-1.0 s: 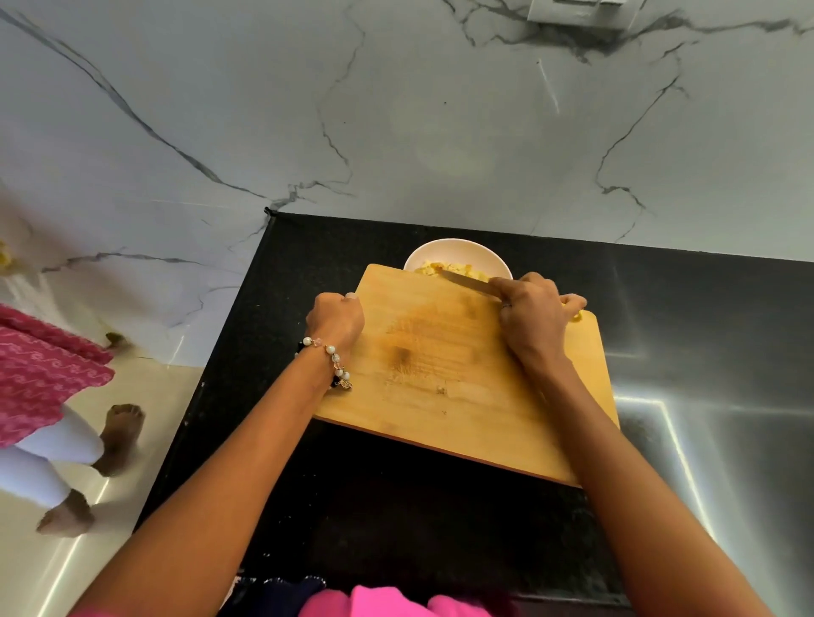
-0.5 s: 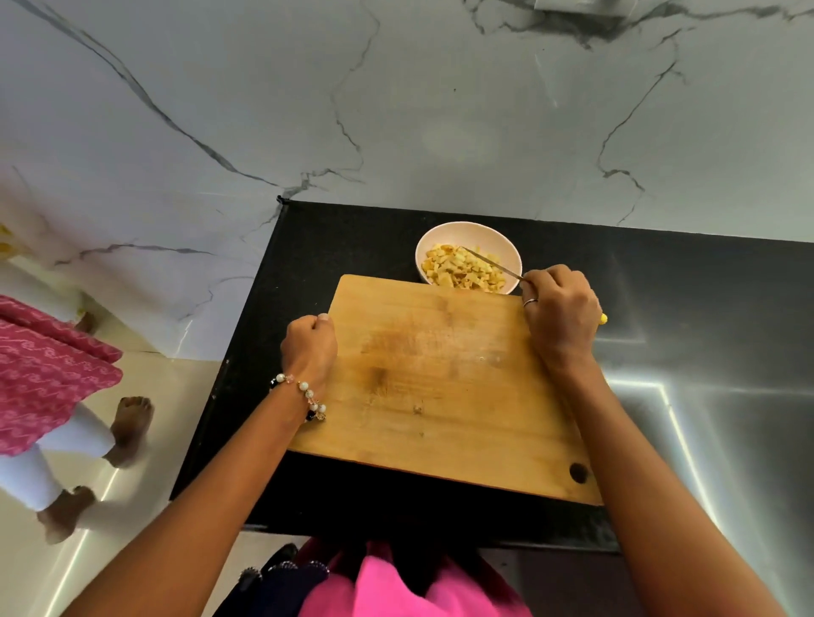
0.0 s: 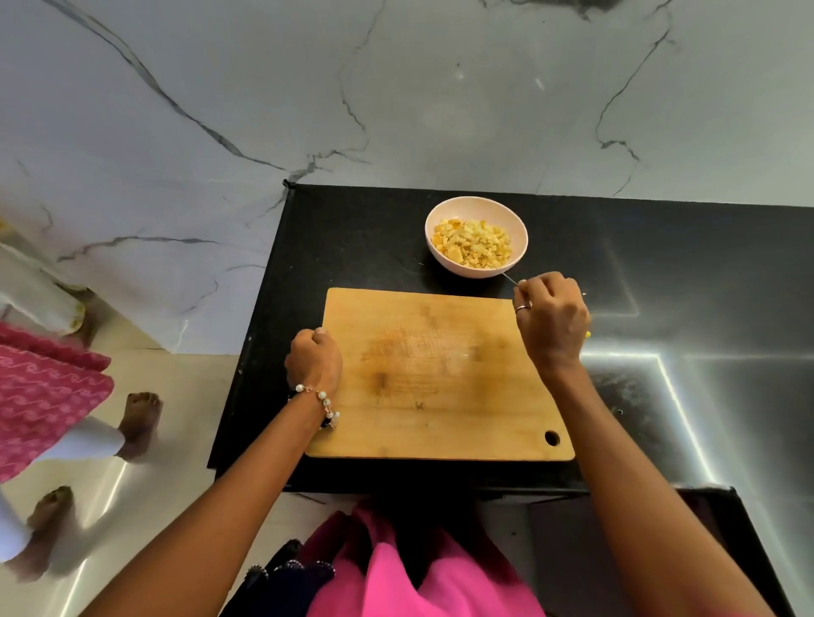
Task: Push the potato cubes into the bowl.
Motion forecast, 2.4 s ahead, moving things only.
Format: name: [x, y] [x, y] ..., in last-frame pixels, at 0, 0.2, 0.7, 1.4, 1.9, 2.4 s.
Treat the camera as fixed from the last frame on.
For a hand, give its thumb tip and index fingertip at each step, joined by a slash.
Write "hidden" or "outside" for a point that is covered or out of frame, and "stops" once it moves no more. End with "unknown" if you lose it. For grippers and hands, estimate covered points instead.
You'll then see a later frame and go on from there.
yellow-handled knife: [539, 299] [540, 297] [529, 259] [557, 254] [527, 324] [518, 360]
left hand: [314, 329]/[326, 345] [326, 327]/[334, 337] [445, 261]/[468, 223] [442, 250]/[462, 206] [429, 289]/[434, 269] [429, 359]/[417, 324]
right hand: [530, 288]/[531, 298] [532, 286]/[531, 297] [528, 247]/[527, 256] [547, 240]/[543, 247] [525, 311]/[535, 298] [519, 351]/[525, 339]

